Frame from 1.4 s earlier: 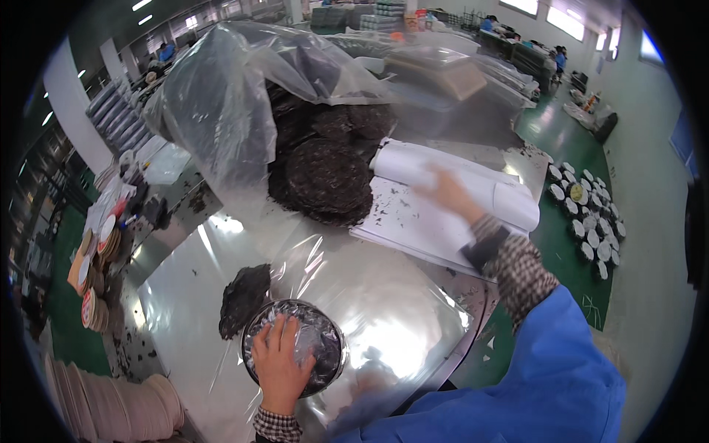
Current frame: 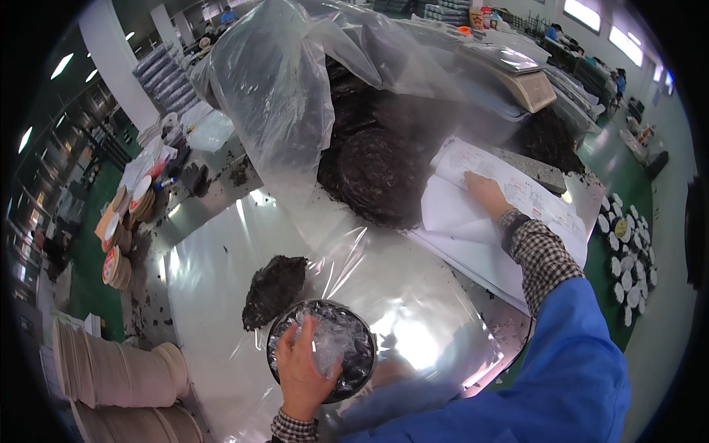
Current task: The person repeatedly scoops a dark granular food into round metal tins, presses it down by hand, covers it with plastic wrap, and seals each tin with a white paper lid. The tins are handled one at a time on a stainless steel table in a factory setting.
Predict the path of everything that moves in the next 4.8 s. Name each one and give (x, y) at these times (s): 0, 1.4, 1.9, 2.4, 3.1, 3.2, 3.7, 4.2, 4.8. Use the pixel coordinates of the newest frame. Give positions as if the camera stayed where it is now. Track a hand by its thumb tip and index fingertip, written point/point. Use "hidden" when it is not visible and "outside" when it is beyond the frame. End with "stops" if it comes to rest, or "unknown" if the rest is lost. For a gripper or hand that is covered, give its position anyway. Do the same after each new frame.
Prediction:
round metal ring mold: (321, 351) (330, 338) (363, 334) (412, 294) (291, 335) stops
plastic-wrapped seaweed cake: (321, 349) (324, 341) (412, 328) hidden hidden hidden hidden hidden hidden
round white printed label: hidden (329, 330) (420, 318) hidden hidden hidden hidden hidden hidden
dark oval seaweed piece: (274, 290) (274, 290) (274, 290) (274, 290) (274, 290) (274, 290) (269, 239) (317, 239) (325, 242)
clear plastic wrap sheet: hidden hidden (277, 353) (290, 354) (285, 360) (293, 349) (295, 340) stops
tan cardboard disc: hidden hidden hidden hidden hidden hidden (63, 341) (69, 340) (251, 303)
left hand: (337, 358)/(312, 320) (289, 349)/(278, 326) (304, 337)/(324, 330) (323, 371)/(317, 369) (393, 383)/(386, 356) (399, 388)/(393, 350) (341, 378)/(283, 357) (82, 359)/(52, 360) (256, 350)/(256, 339)
right hand: (471, 189)/(469, 176) (326, 297)/(327, 281) (453, 315)/(452, 246) (451, 334)/(464, 319) (450, 312)/(435, 309) (399, 327)/(383, 312) (315, 244)/(304, 245) (370, 216)/(365, 195) (369, 189)/(355, 174)

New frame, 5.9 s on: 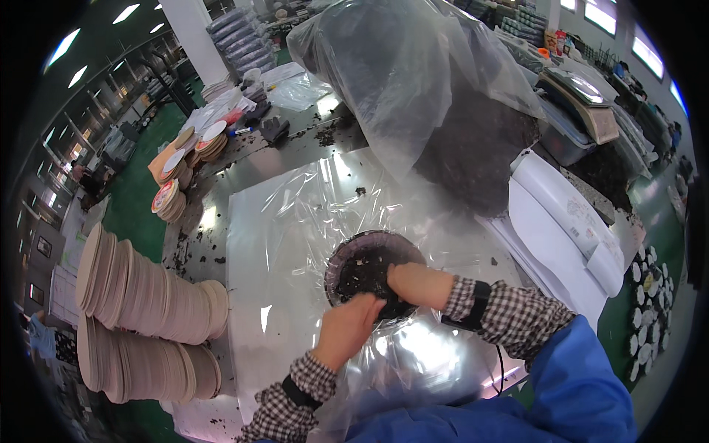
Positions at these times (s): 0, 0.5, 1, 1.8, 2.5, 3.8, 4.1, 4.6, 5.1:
round metal ring mold: (376, 277) (376, 277) (376, 277) (371, 303) (377, 303) stops
dark oval seaweed piece: (372, 279) (374, 302) (368, 303) (379, 304) stops
round dark seaweed cake: hidden hidden hidden (474, 154) (468, 164) (473, 167) (475, 173) (499, 145) (406, 234)
left hand: (379, 312)/(375, 298) (374, 412)/(387, 390) (379, 404)/(386, 378) (315, 272)/(335, 267) (406, 354)/(402, 336) (404, 342)/(392, 328) (405, 342)/(391, 328) (397, 335)/(396, 321) (303, 245)/(286, 241)
right hand: (402, 294)/(400, 288) (402, 329)/(359, 304) (389, 336)/(351, 305) (452, 183)/(467, 161) (453, 177)/(463, 167) (454, 186)/(462, 175) (457, 196)/(460, 182) (538, 135)/(539, 123) (461, 190)/(442, 178)

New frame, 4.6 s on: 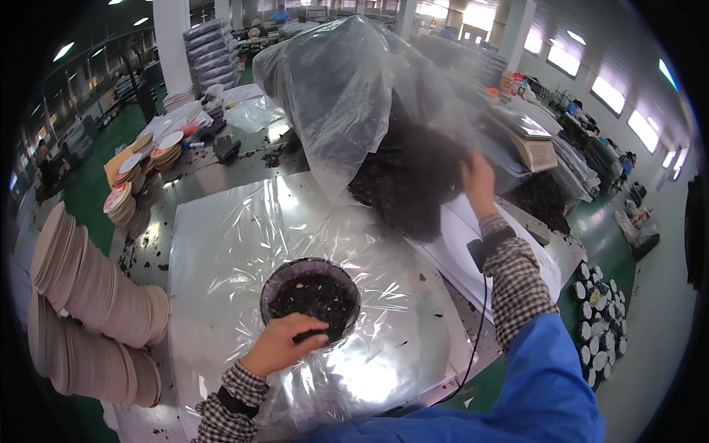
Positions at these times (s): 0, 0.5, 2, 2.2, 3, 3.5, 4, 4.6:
round dark seaweed cake: (427, 172) (332, 245) (306, 306) (301, 297) (302, 287) (304, 304) (304, 306) (299, 304)
ragged crescent seaweed scrap: hidden hidden hidden (216, 269) (215, 287) stops
left hand: (325, 337)/(324, 325) (239, 258)/(224, 253) (292, 295)/(277, 285) (190, 243)/(168, 235) (281, 249)/(273, 248) (318, 316)/(310, 309) (315, 336)/(312, 302) (248, 306)/(246, 270)
right hand: (464, 163)/(466, 152) (384, 206)/(367, 195) (337, 330)/(326, 311) (335, 329)/(322, 310) (335, 297)/(319, 265) (328, 294)/(318, 270) (345, 323)/(350, 307) (334, 330)/(324, 319)

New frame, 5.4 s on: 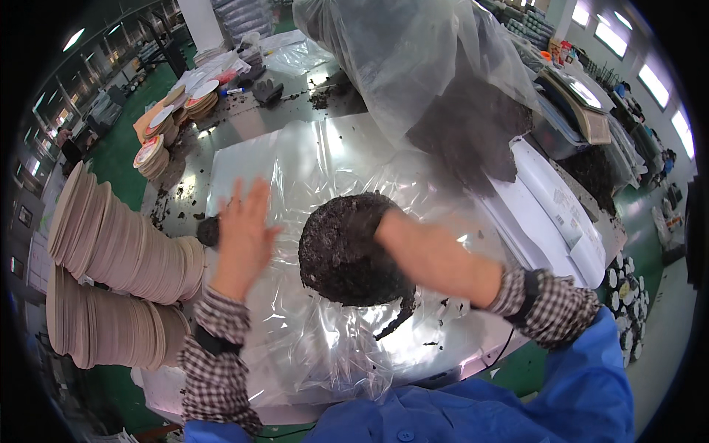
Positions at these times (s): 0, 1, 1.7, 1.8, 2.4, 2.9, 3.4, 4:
clear plastic wrap sheet: (352, 268) (364, 273) (360, 261) (354, 263) (351, 266) (360, 228) (398, 268) (388, 277)
round dark seaweed cake: (357, 249) (363, 250) (363, 246) (357, 250) (382, 260) (383, 271) (387, 278) (387, 278)
left hand: (267, 229)/(264, 191) (388, 285)/(386, 243) (374, 287)/(375, 238) (361, 272)/(360, 236) (359, 311)/(343, 280) (383, 290)/(383, 272) (395, 315)/(395, 264) (392, 293)/(388, 265)
right hand: (396, 248)/(389, 235) (470, 278)/(458, 271) (376, 315)/(348, 250) (377, 321)/(349, 248) (397, 339)/(372, 297) (396, 277)/(396, 230) (428, 275)/(415, 250) (385, 248)/(377, 215)

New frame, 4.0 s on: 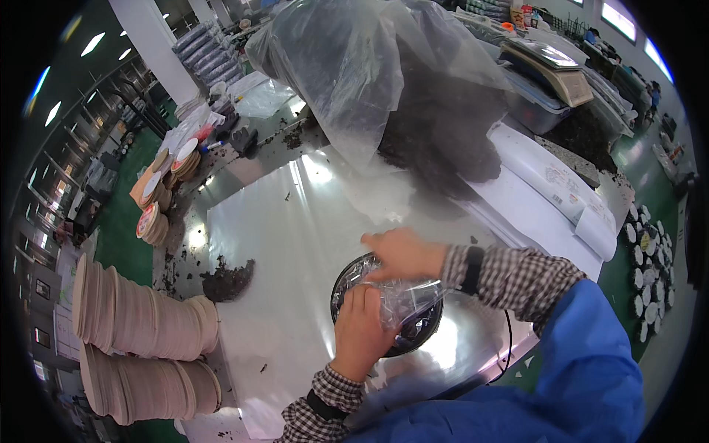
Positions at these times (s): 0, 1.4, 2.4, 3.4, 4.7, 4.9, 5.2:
round metal ring mold: (387, 305) (387, 305) (387, 305) (396, 306) (396, 312) (398, 315) (394, 285)
clear plastic wrap sheet: (390, 301) (392, 289) (392, 289) (398, 296) (397, 304) (413, 292) (444, 272)
round dark seaweed cake: (387, 305) (391, 292) (391, 292) (398, 297) (397, 304) (413, 293) (444, 274)
round white printed label: hidden (624, 165) (390, 291) (398, 293) (396, 299) (421, 288) (451, 277)
curled white label backing sheet: (554, 186) (563, 164) (566, 192) stops
left hand: (393, 318)/(382, 294) (416, 298)/(397, 268) (414, 305)/(381, 263) (339, 301)/(359, 294) (338, 309)/(355, 301) (349, 303)/(365, 306) (342, 282)/(360, 276)
right hand: (380, 275)/(368, 244) (645, 184)/(646, 179) (393, 252)/(398, 238) (401, 255)/(406, 259) (402, 256)/(402, 259) (415, 242)/(403, 240) (486, 279)/(481, 208)

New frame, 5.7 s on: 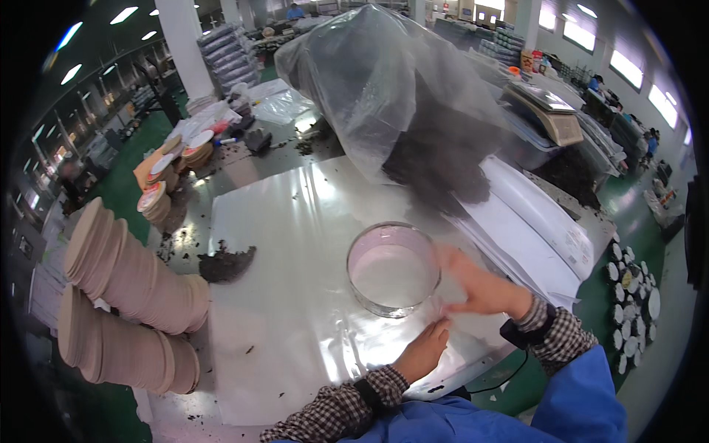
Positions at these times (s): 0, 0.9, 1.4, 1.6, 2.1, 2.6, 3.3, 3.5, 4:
round metal ring mold: (393, 269) (414, 252) (403, 323) (333, 268) stops
clear plastic wrap sheet: (343, 293) (343, 293) (357, 287) (333, 283) (344, 280) stops
tan cardboard disc: hidden hidden hidden hidden (81, 236) (90, 229) (96, 231) (327, 261) hidden
round dark seaweed cake: hidden hidden hidden hidden (459, 173) (452, 170) (418, 126) (349, 175) (333, 268)
left hand: (448, 360)/(445, 341) (441, 363)/(434, 353) (307, 258)/(317, 269) (414, 326)/(419, 330) (307, 340)/(263, 309) (89, 248)/(84, 240) (95, 262)/(92, 234) (337, 304)/(336, 289) (327, 290)/(315, 246)
right hand: (444, 303)/(435, 256) (445, 300)/(455, 291) (453, 352)/(455, 342) (441, 290)/(434, 267) (472, 310)/(462, 273) (461, 182)/(468, 170) (475, 104)/(482, 80) (353, 195)/(354, 181) (363, 281)/(342, 239)

